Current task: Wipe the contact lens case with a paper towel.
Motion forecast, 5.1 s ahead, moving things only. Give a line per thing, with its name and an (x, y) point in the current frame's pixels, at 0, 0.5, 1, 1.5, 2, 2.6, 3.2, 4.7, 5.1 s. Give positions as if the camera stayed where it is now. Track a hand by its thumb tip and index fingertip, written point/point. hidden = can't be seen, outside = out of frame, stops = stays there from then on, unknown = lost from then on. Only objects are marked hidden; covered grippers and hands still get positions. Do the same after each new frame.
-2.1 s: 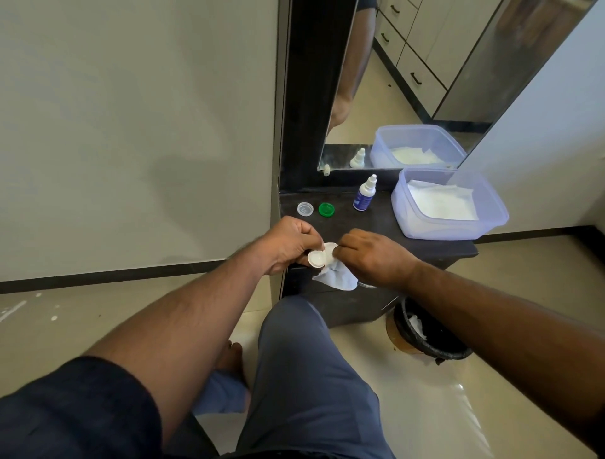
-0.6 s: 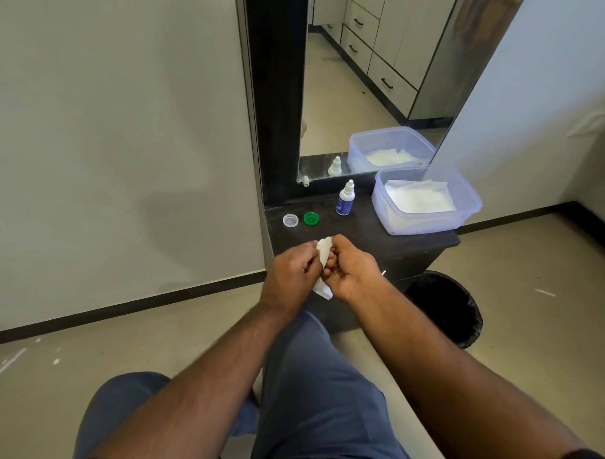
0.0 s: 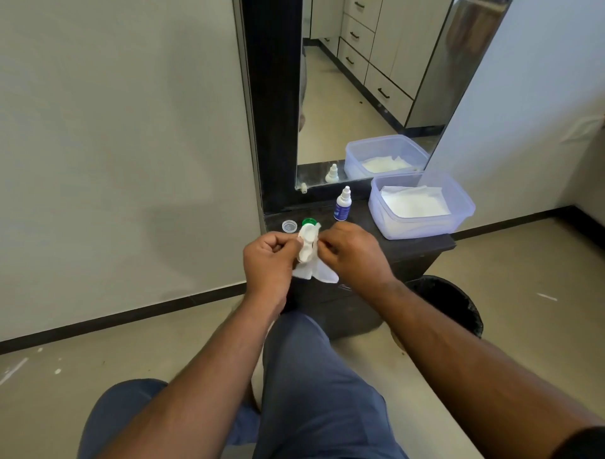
white contact lens case: (307, 243) (304, 239) (307, 243) (309, 244) (302, 238) (293, 241) (300, 247) (305, 267) (307, 264)
left hand: (297, 241)/(300, 239) (300, 246)/(300, 247) (302, 251)/(302, 253) (302, 251)/(303, 254) (300, 248)/(299, 247) (299, 250)/(298, 238) (308, 254)/(303, 241) (303, 264)/(313, 270) (305, 262)/(312, 262)
right hand: (321, 242)/(325, 249) (323, 241)/(320, 235) (318, 250)/(318, 248) (318, 251)/(316, 247) (313, 245)/(314, 245) (309, 242)/(310, 238) (314, 248)/(317, 248) (311, 248)/(308, 243) (313, 246)/(309, 245)

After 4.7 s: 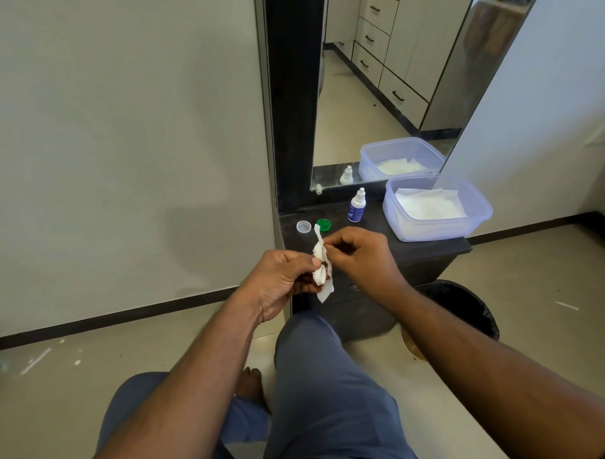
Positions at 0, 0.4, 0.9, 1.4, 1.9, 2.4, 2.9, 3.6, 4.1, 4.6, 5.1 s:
white contact lens case: (320, 267) (321, 264) (320, 261) (324, 256) (326, 255) (325, 255) (323, 236) (328, 237) (329, 253) (338, 247) (325, 244)
white paper towel: (325, 273) (322, 272) (323, 269) (321, 269) (328, 279) (327, 271) (328, 263) (337, 264) (347, 265) (343, 263) (354, 269)
left hand: (318, 263)/(327, 269) (320, 261)/(327, 261) (320, 262)/(326, 251) (323, 262)/(329, 247) (328, 264)/(332, 246) (325, 263)/(332, 244) (327, 244)/(324, 216) (332, 248)/(332, 223) (331, 240)/(338, 235) (331, 235)/(332, 242) (321, 248)/(316, 245)
right hand: (326, 248)/(323, 243) (328, 246)/(324, 245) (329, 247)/(326, 250) (330, 252)/(324, 253) (335, 254)/(326, 250) (334, 256)/(324, 254) (333, 251)/(322, 249) (341, 244)/(332, 244) (343, 247)/(344, 241) (352, 246)/(351, 238) (363, 251)/(362, 243)

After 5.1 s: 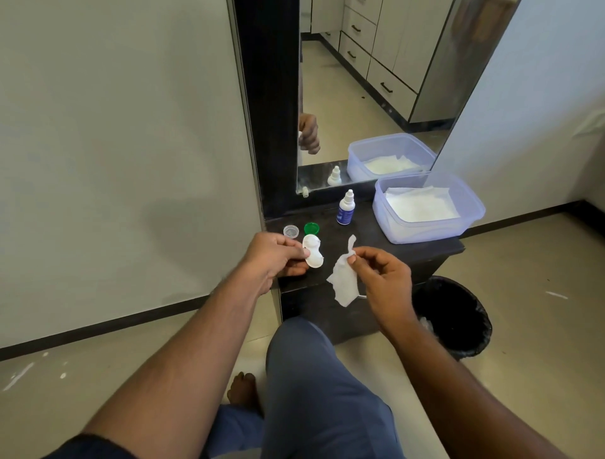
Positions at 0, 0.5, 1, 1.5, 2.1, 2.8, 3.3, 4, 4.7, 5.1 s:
white paper towel: (344, 278) (331, 285) (327, 288) (313, 294) (313, 292) (324, 287) (325, 287) (317, 292) stops
right hand: (352, 258)/(352, 250) (332, 266)/(330, 258) (326, 269)/(329, 272) (312, 277)/(316, 281) (317, 267)/(319, 271) (328, 265)/(326, 260) (323, 261)/(318, 257) (315, 273)/(304, 266) (316, 262)/(310, 259) (317, 264)/(310, 260)

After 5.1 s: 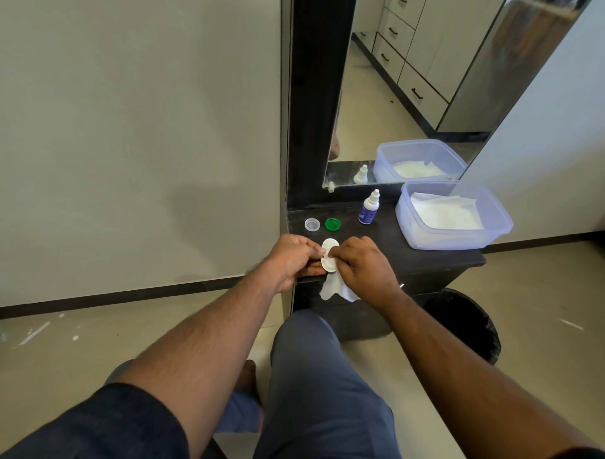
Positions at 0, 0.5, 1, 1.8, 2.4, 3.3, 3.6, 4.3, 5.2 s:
white paper towel: (337, 286) (337, 285) (342, 283) (347, 284) (347, 283) (349, 277) (352, 274) (352, 276) (351, 286)
right hand: (336, 259)/(329, 254) (346, 262)/(336, 261) (348, 258)/(338, 258) (336, 255)/(340, 257) (331, 253)/(330, 249) (331, 245)/(326, 248) (331, 242)/(325, 244) (332, 241)/(326, 240) (338, 250)/(338, 252)

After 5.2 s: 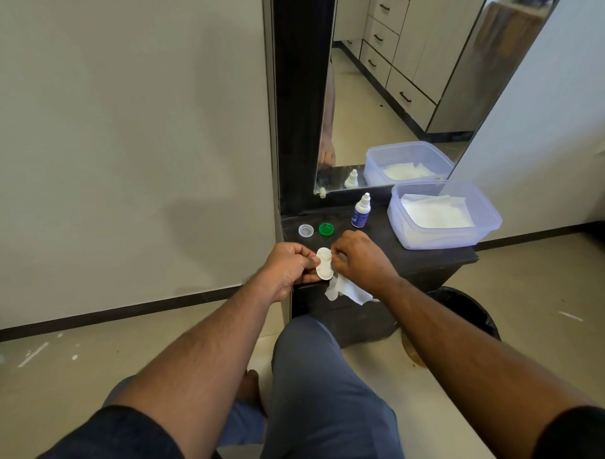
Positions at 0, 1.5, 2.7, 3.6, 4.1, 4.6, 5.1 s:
white contact lens case: (324, 263) (323, 266) (318, 245) (326, 241) (318, 254) (325, 257) (325, 253)
white paper towel: (347, 289) (340, 281) (322, 290) (348, 267) (356, 270) stops
left hand: (320, 264)/(319, 261) (321, 261)/(319, 262) (313, 251)/(313, 249) (316, 241)/(319, 243) (299, 249)/(316, 247) (336, 260)/(324, 228) (323, 259)/(335, 223)
right hand: (332, 254)/(332, 256) (322, 244)/(320, 240) (338, 265)/(332, 266) (361, 236)/(357, 235) (368, 236)/(363, 233) (368, 236)/(364, 233) (372, 239)/(368, 236)

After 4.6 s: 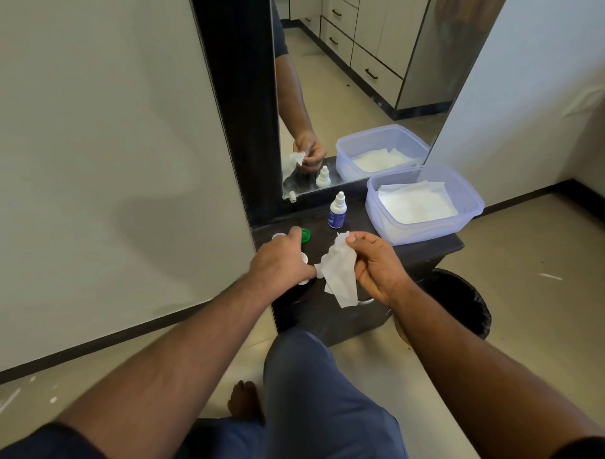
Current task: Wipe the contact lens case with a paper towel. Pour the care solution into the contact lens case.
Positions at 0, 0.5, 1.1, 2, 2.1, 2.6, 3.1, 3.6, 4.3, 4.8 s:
white paper towel: (339, 270) (336, 270) (466, 288) (430, 320) (430, 320) (430, 320) hidden hidden hidden hidden
small solution bottle with blue label: (337, 212) (337, 212) (337, 212) (337, 212) (337, 212) (337, 212) (337, 210) (331, 226) stops
small white bottle cap: (340, 197) (340, 197) (340, 197) (340, 197) (340, 197) (340, 197) (339, 196) (332, 210) (331, 208) (330, 195)
left hand: (315, 270)/(298, 236) (301, 272)/(309, 230) (456, 262)/(458, 256) (434, 249)/(440, 249) (431, 252)/(440, 248) (359, 256)/(361, 256) (335, 203)/(332, 183) (340, 211)/(337, 200) (336, 216)/(330, 185) (340, 195)/(335, 178)
right hand: (346, 239)/(342, 236) (351, 243)/(346, 241) (484, 263)/(482, 266) (477, 287)/(475, 289) (469, 278)/(466, 281) (398, 258)/(396, 248) (327, 219)/(331, 201) (326, 233)/(325, 219) stops

